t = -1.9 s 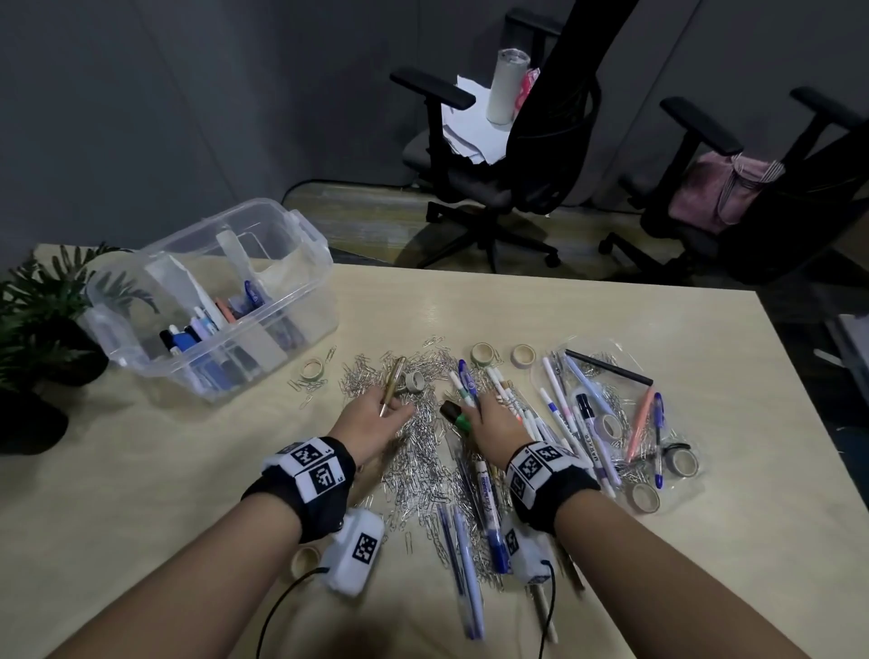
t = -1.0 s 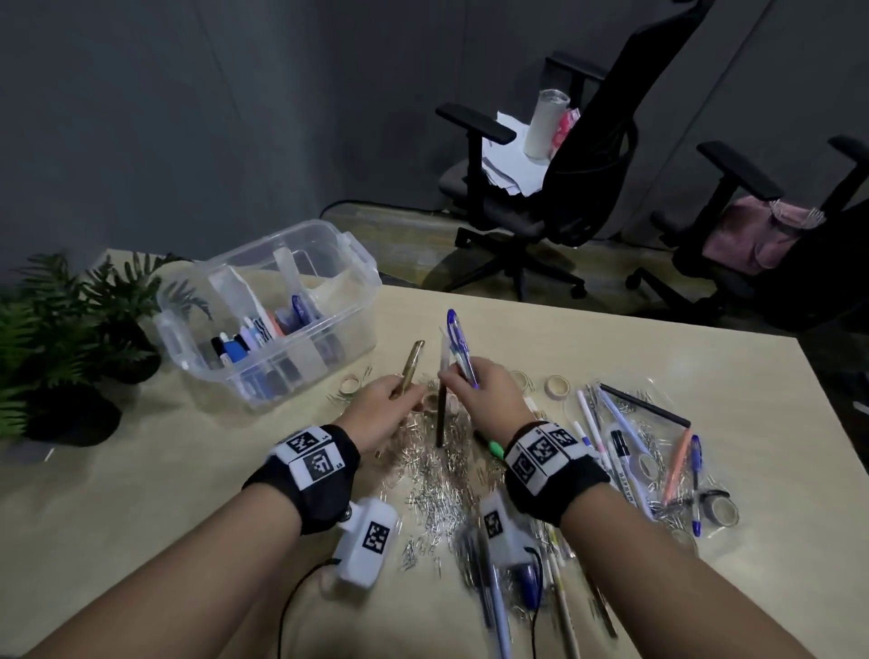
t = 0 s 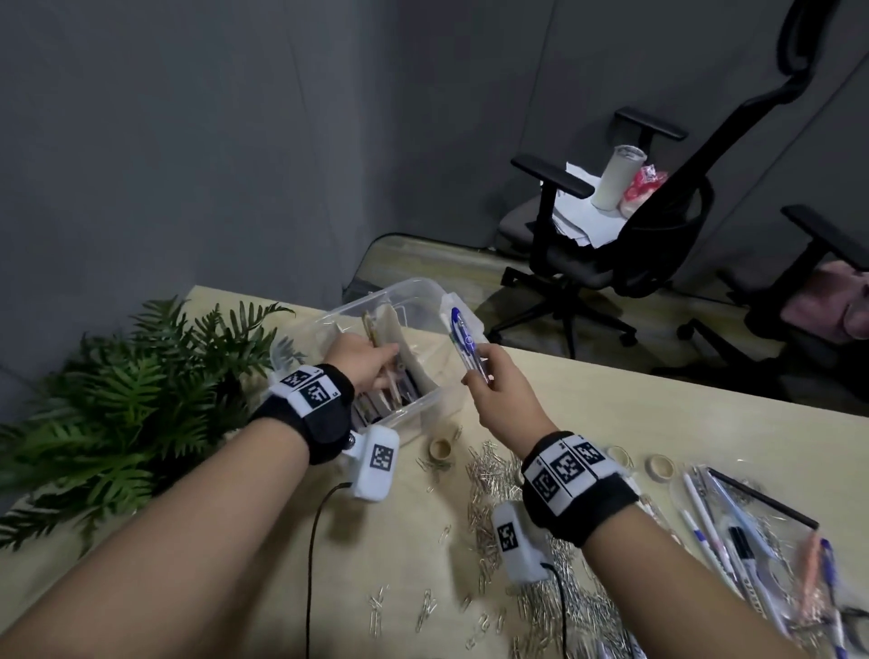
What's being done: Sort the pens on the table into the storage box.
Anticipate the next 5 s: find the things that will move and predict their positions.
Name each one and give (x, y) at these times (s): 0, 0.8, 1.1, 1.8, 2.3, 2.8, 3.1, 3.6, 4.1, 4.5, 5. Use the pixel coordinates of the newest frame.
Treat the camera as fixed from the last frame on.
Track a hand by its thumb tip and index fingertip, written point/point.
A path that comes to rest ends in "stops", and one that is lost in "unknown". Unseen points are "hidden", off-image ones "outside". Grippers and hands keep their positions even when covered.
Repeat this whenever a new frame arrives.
blue and white ballpoint pair: (467, 344) (365, 324) hidden hidden hidden hidden hidden hidden hidden hidden hidden
bunch of pale blue and gray pens: outside outside outside outside outside (595, 657) (587, 630) (587, 634) (579, 618) (582, 617) (580, 594)
white marker with blue cap: outside outside outside outside outside outside outside (691, 658) (688, 631) (691, 652) (666, 606)
pair of slim white markers with yellow and tan bands: hidden hidden hidden hidden hidden hidden hidden hidden outside outside (633, 632)
left hand: (397, 347)/(392, 357) (304, 344)/(310, 352) (348, 350)/(350, 362) (586, 558)/(560, 547) outside (621, 647)/(590, 630) (597, 607)/(590, 628) (606, 612)/(593, 618) (594, 602)/(583, 613) (597, 607)/(589, 615) (592, 576)/(583, 587)
right hand: (471, 369)/(464, 353) (371, 339)/(370, 324) (413, 354)/(407, 347) (643, 603)/(665, 602) (622, 628)/(648, 635) (659, 619)/(669, 612) (647, 641)/(672, 644) (621, 623)/(649, 623) (616, 607)/(643, 594) (614, 620)/(642, 609) (609, 598)/(629, 599)

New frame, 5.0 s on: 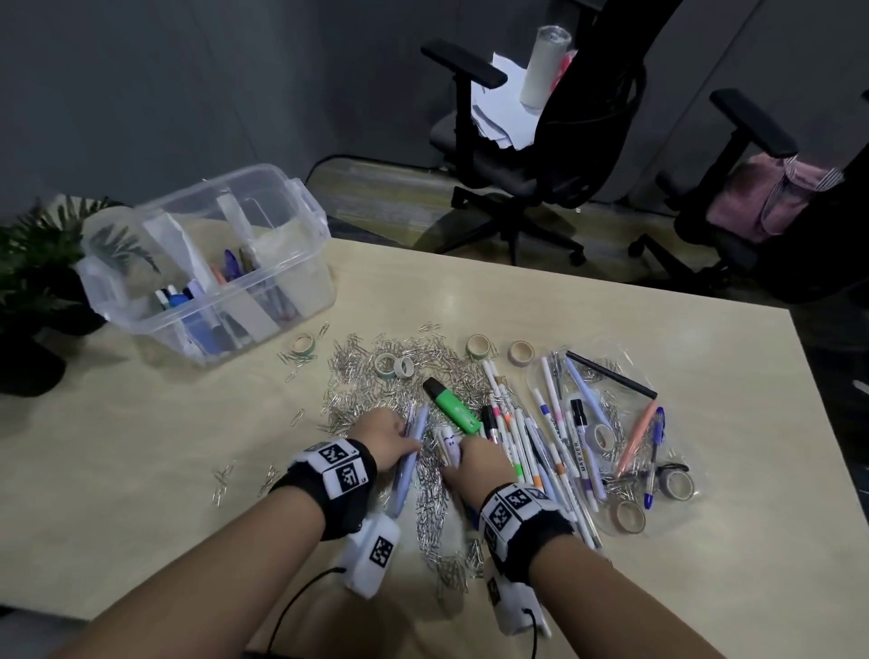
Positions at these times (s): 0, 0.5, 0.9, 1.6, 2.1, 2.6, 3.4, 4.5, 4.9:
bunch of pale blue and gray pens: (409, 459) (402, 426) (382, 411) (177, 297) (64, 291) (79, 279) (169, 229) hidden hidden
white marker with blue cap: (455, 455) (466, 444) (457, 424) (278, 287) (146, 239) hidden hidden hidden hidden
pair of slim white markers with yellow and tan bands: (452, 488) (453, 460) (443, 425) (256, 277) (122, 233) hidden hidden hidden hidden
left hand: (421, 443)/(401, 450) (412, 404)/(400, 408) (391, 387)/(380, 394) (180, 271)/(183, 277) (69, 266)/(73, 270) (79, 253)/(77, 238) (132, 206)/(131, 199) (468, 396)/(438, 382) (468, 395)/(447, 374)
right hand: (444, 464)/(460, 463) (441, 452)/(461, 450) (425, 416)/(448, 420) (253, 282)/(275, 279) (129, 241)/(136, 229) (137, 229)/(146, 235) (191, 246)/(223, 244) (507, 407)/(522, 396) (509, 435)/(530, 416)

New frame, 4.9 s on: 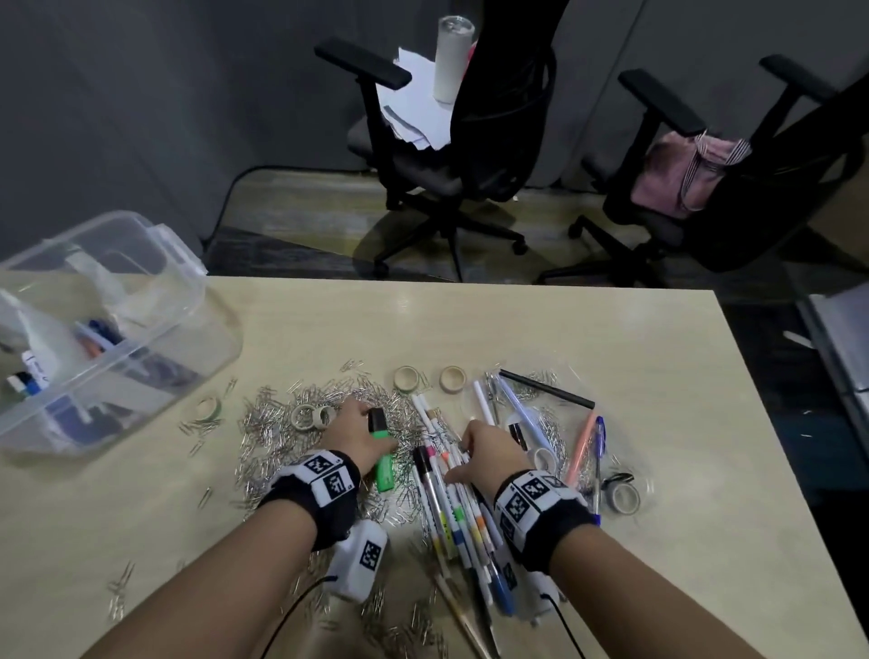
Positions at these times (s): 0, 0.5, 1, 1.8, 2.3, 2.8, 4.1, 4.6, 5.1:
green highlighter: (382, 450) (369, 475) (400, 461) (391, 431) (357, 424) (210, 413) (89, 401) stops
gray marker with black cap: (433, 499) (433, 499) (429, 502) (408, 466) (386, 434) (195, 410) (10, 367) stops
pair of white pens: hidden hidden (481, 411) (453, 419) (430, 375) (267, 327) (20, 260) (50, 296) (80, 334)
left hand: (398, 438)/(372, 418) (380, 469)/(371, 450) (430, 476)/(405, 477) (419, 438)/(404, 435) (388, 393)/(388, 389) (180, 358)/(190, 363) outside outside/(26, 300) (342, 420)/(335, 410)
right hand: (445, 475)/(466, 450) (447, 460)/(466, 435) (444, 475)/(467, 463) (442, 430)/(462, 439) (424, 386)/(423, 392) (257, 352)/(272, 344) (41, 306)/(47, 265) (126, 320)/(116, 306) (435, 435)/(441, 415)

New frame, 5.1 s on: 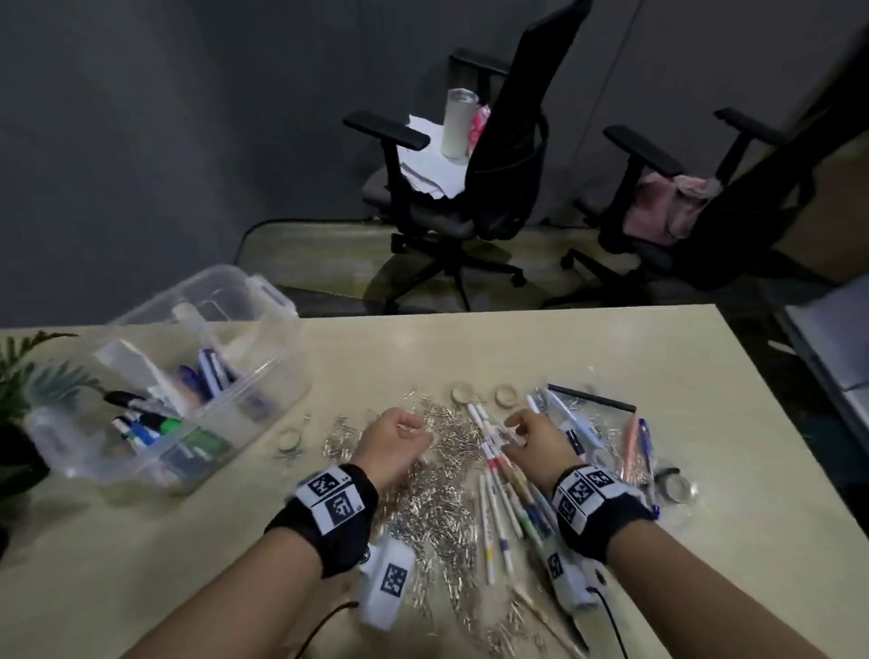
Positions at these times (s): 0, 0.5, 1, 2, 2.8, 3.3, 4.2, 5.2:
pair of slim white markers with yellow and blue bands: (494, 526) (494, 528) (482, 503) (483, 495) (465, 479) (395, 457) (31, 404) hidden
bunch of slim white markers with orange and brown bands: (486, 432) (486, 432) (483, 431) (488, 422) (494, 416) (425, 399) (145, 366) hidden
left hand: (434, 430)/(423, 424) (506, 493)/(481, 497) (482, 460)/(471, 476) (493, 467)/(472, 472) (476, 438)/(476, 456) (392, 428)/(398, 429) (19, 362)/(19, 369) (113, 336)/(126, 354)
right hand: (505, 442)/(506, 425) (506, 481)/(520, 466) (496, 459)/(511, 452) (498, 448)/(510, 440) (500, 439)/(513, 444) (428, 432)/(437, 427) (125, 402)/(136, 390) (205, 373)/(215, 382)

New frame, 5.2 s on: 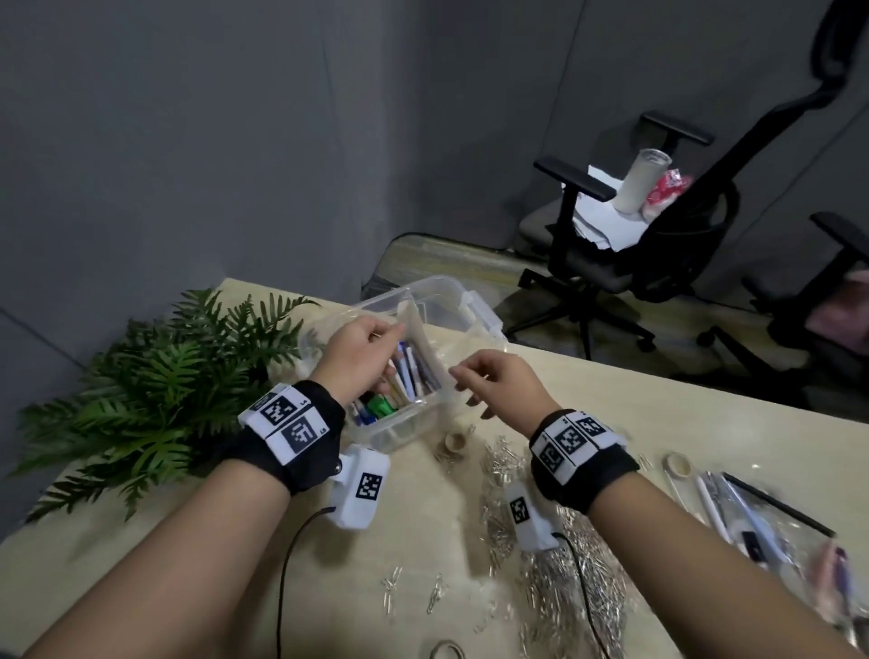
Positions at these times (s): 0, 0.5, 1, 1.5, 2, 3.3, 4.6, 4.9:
bunch of slim white markers with pink, purple and green bands: hidden (693, 602) (682, 592) (673, 580) (680, 600) (683, 582) (604, 518) (559, 467)
bunch of blue and white pens: hidden (745, 649) outside (730, 616) (715, 606) (728, 596) (661, 539) (623, 441)
left hand: (400, 321)/(398, 337) (646, 524)/(624, 520) (681, 584)/(657, 568) (674, 549)/(652, 539) (683, 596)/(668, 599) (686, 576)/(675, 578) (613, 508)/(608, 503) (573, 462)/(572, 459)
right hand: (451, 369)/(456, 379) (688, 563)/(707, 555) (710, 630)/(730, 621) (700, 591)/(721, 589) (689, 596)/(705, 588) (693, 586)/(724, 600) (674, 572)/(673, 561) (617, 456)/(623, 461)

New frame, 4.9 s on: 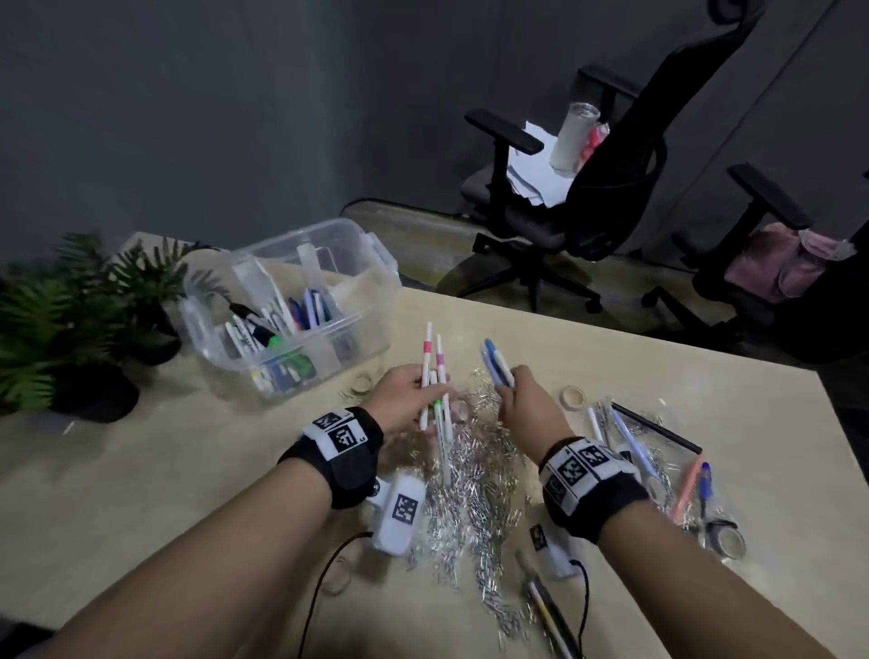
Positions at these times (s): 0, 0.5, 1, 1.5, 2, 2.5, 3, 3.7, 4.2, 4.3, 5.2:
bunch of slim white markers with pink, purple and green bands: (434, 391) (266, 306) (213, 282) (205, 280) (207, 275) (235, 294) (247, 312) (265, 337) (265, 337) hidden hidden
bunch of blue and white pens: (497, 367) (324, 266) (302, 255) (254, 249) hidden hidden hidden hidden hidden hidden hidden
clear pen with black barrel: (550, 605) (550, 605) (550, 605) (550, 605) (550, 605) (550, 605) (550, 605) (550, 605) (550, 605) (557, 623) (541, 539)
slim white marker with ochre band: (547, 622) (547, 622) (547, 622) (547, 622) (547, 622) (547, 622) (547, 622) (547, 622) (547, 622) (561, 654) (542, 545)
thin gray pen with black tips: hidden hidden hidden hidden hidden hidden hidden hidden (597, 514) (597, 514) (573, 530)
left hand: (451, 388)/(453, 387) (274, 302)/(277, 295) (216, 273)/(217, 265) (206, 268)/(209, 262) (211, 268)/(211, 258) (241, 290)/(232, 285) (273, 272)/(276, 278) (554, 495)/(542, 475) (578, 598)/(575, 566) (569, 620)/(567, 582) (543, 539)/(538, 520)
right hand: (498, 385)/(506, 389) (332, 289)/(326, 289) (305, 274)/(299, 276) (259, 270)/(246, 265) (236, 276)/(230, 282) (249, 305)/(260, 307) (329, 284)/(327, 285) (587, 502)/(605, 487) (605, 538)/(619, 527) (606, 545)/(619, 532) (600, 531)/(612, 537)

